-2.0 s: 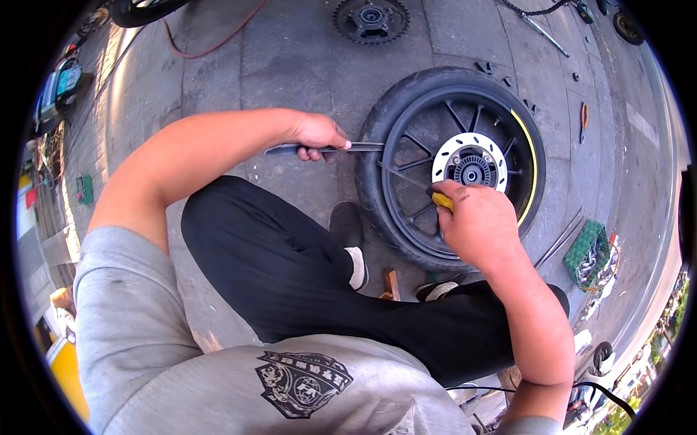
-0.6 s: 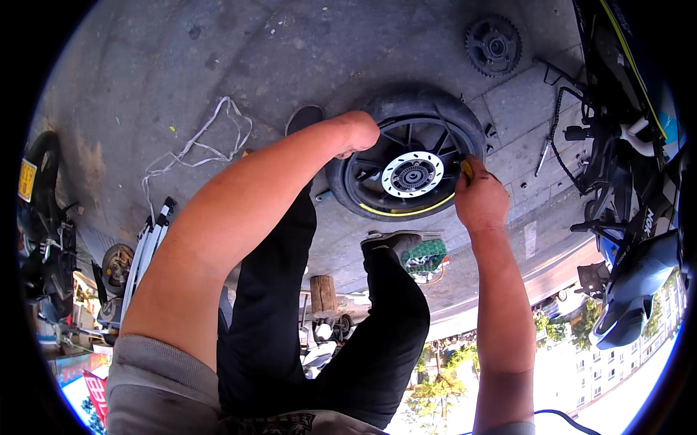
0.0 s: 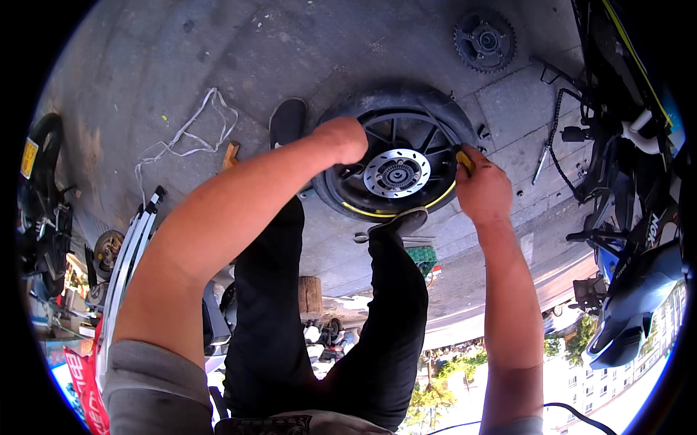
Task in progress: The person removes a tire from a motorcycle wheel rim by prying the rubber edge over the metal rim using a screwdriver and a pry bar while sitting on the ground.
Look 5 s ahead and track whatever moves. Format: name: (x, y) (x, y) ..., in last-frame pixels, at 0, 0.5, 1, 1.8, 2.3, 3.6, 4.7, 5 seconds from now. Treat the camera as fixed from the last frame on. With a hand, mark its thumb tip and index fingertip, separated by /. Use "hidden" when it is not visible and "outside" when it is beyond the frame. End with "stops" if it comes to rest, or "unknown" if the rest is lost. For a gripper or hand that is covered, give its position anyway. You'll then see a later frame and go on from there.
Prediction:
yellow-handled screwdriver: (453, 145) (444, 173) (455, 156) (435, 158) (426, 152) (424, 156) (485, 183) (481, 181)
flat metal pry bar: (357, 130) (355, 142) (348, 118) (345, 137) (363, 121) (368, 152) (362, 155) (371, 143)
left hand: (351, 151)/(349, 148) (347, 156)/(348, 150) (332, 121)/(336, 126) (338, 146)/(340, 140) (342, 128)/(341, 131) (375, 155)/(377, 169) (368, 152)/(363, 160) (378, 147)/(380, 157)
right hand: (464, 165)/(464, 147) (449, 192)/(456, 174) (468, 170)/(469, 158) (448, 189)/(452, 171) (431, 174)/(439, 156) (436, 179)/(441, 161) (489, 200)/(492, 185) (482, 200)/(487, 183)

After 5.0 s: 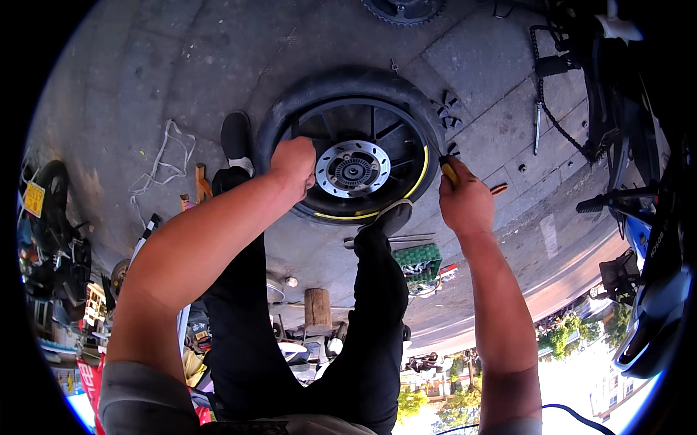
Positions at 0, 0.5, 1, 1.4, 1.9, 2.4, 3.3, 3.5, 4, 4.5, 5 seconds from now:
yellow-handled screwdriver: (440, 153) (413, 142) (404, 124) (402, 134) (405, 110) (407, 95) (466, 126) (465, 124) (461, 168) (472, 168) (468, 178)
flat metal pry bar: (294, 138) (287, 137) (290, 151) (295, 152) (296, 151) (299, 155) (276, 163) (277, 164) (274, 165) stops
left hand: (305, 141)/(306, 151) (303, 144)/(295, 155) (299, 155)/(296, 175) (302, 155)/(306, 171) (304, 157)/(309, 172) (308, 157)/(315, 175) (281, 166)/(274, 180) (281, 165)/(272, 179) (276, 164)/(270, 178) (271, 167)/(264, 179) (271, 165)/(263, 180)
right hand: (445, 177)/(450, 156) (425, 166)/(427, 146) (418, 148)/(420, 129) (413, 160)/(417, 135) (438, 124)/(438, 112) (432, 89)/(430, 86) (493, 122)/(488, 121) (492, 118)/(485, 117) (477, 196)/(476, 177) (496, 179)/(490, 171) (482, 200)/(477, 186)

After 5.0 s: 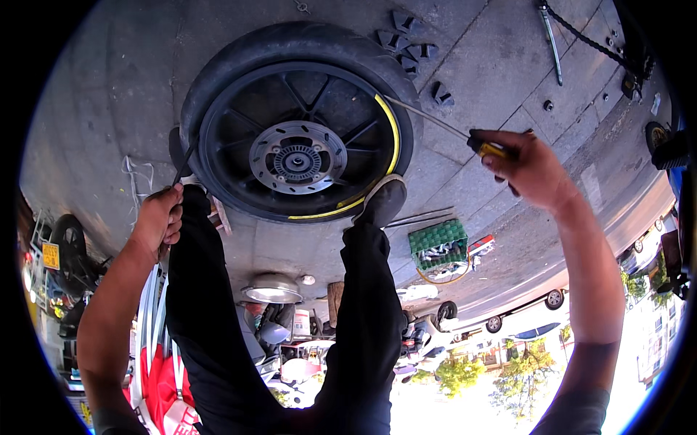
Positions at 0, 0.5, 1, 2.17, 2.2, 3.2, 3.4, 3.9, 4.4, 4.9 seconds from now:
yellow-handled screwdriver: (455, 130) (440, 134) (439, 145) (408, 96) (425, 105) (451, 193) (458, 173) (424, 199) (390, 268) (350, 269)
flat metal pry bar: (178, 183) (180, 162) (183, 178) (198, 177) (198, 178) (195, 182) (199, 181) (227, 182) (239, 179) (231, 171)
left hand: (180, 186)/(175, 206) (182, 168)/(177, 186) (186, 172)/(180, 194) (200, 171)/(201, 192) (201, 170)/(200, 192) (195, 177)/(197, 198) (198, 179)/(203, 198) (236, 180)/(240, 187) (249, 181)/(251, 186) (239, 174)/(239, 175)
right hand: (486, 163)/(475, 139) (456, 175)/(457, 149) (466, 181)/(476, 164) (453, 139)/(452, 107) (463, 143)/(463, 111) (467, 212)/(470, 191) (478, 193)/(476, 178) (429, 230)/(440, 213) (401, 301)/(408, 287) (352, 293)/(360, 279)

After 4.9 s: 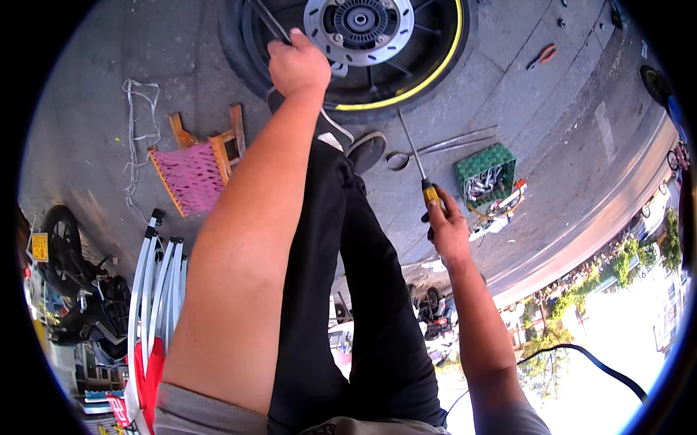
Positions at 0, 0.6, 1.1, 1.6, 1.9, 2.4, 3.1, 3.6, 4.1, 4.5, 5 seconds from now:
yellow-handled screwdriver: (421, 172) (407, 157) (363, 196) (342, 171) (350, 181) (368, 202) hidden outside outside outside outside
flat metal pry bar: (281, 33) (286, 32) (290, 31) (292, 35) (296, 37) (291, 37) (316, 43) (304, 49) (312, 56) (325, 48) (316, 49)
motorcycle wheel with tire: (354, 30) (354, 30) (354, 30) (354, 30) (354, 30) (354, 30) (354, 30) (354, 30) (354, 30) (379, 28) (377, 40)
left hand: (295, 28)/(287, 46) (306, 30)/(291, 43) (306, 32)/(294, 44) (309, 34)/(296, 45) (314, 39)/(301, 51) (312, 41)/(296, 55) (341, 66)/(322, 71) (316, 75)/(309, 78) (326, 79)/(316, 82) (334, 73)/(327, 74) (345, 62)/(315, 64)
right hand: (430, 201)/(433, 188) (414, 180)/(411, 171) (376, 229)/(373, 214) (353, 193)/(345, 184) (300, 180)/(287, 183) (379, 230)/(371, 227) unknown

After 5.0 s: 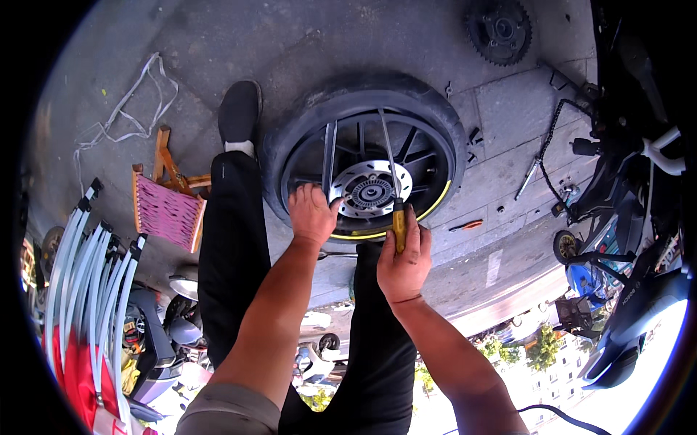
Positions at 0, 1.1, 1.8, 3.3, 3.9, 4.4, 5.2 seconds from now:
yellow-handled screwdriver: (394, 185) (427, 154) (489, 135) (489, 123) (478, 111) (477, 124) (421, 186)
flat metal pry bar: (328, 174) (325, 162) (317, 164) (323, 172) (331, 167) stops
left hand: (340, 200)/(320, 188) (333, 190)/(322, 173) (326, 191)/(317, 175) (335, 194)/(318, 180) (341, 194)/(324, 180) stops
right hand: (391, 233)/(411, 205) (451, 191)/(462, 182) (526, 160)/(517, 133) (529, 138)/(515, 118) (507, 120)/(501, 109) (503, 135)/(496, 120) (413, 226)/(435, 207)

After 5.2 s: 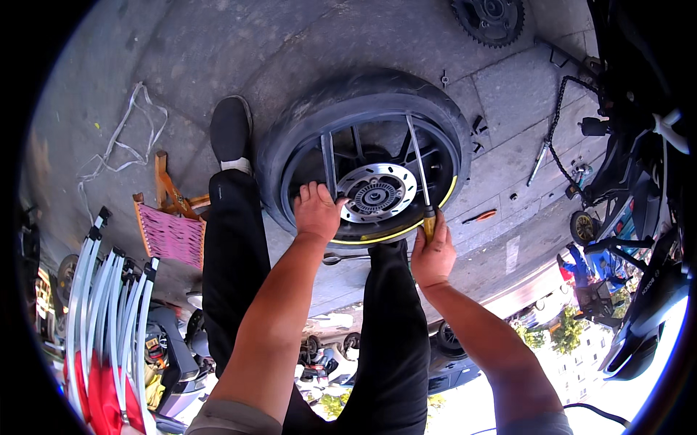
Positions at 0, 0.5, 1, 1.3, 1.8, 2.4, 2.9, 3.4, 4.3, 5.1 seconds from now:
yellow-handled screwdriver: (424, 185) (447, 186) (505, 120) (497, 115) (486, 151) (479, 169) (442, 183) (444, 163) (509, 158) (504, 174)
flat metal pry bar: (330, 177) (315, 172) (319, 173) (323, 180) (322, 181) (322, 179) (324, 178) (319, 176) (301, 163) (312, 171)
motorcycle wheel with tire: (366, 167) (371, 165) (379, 165) (374, 161) (372, 164) (375, 164) (371, 162) (368, 164) (388, 168) (386, 160)
left hand: (345, 201)/(324, 190) (336, 198)/(315, 185) (338, 200)/(318, 187) (339, 205)/(318, 190) (339, 204)/(318, 189) (340, 201)/(319, 189) (342, 200)/(320, 189) (339, 201)/(318, 188) (313, 156)/(314, 166) (322, 160)/(323, 165)
right hand: (420, 228)/(441, 207) (462, 221)/(469, 200) (538, 130)/(531, 111) (531, 121)/(524, 104) (514, 188)/(511, 160) (495, 203)/(490, 174) (439, 234)/(453, 200) (454, 194)/(459, 176) (538, 179)/(532, 162) (527, 203)/(525, 176)

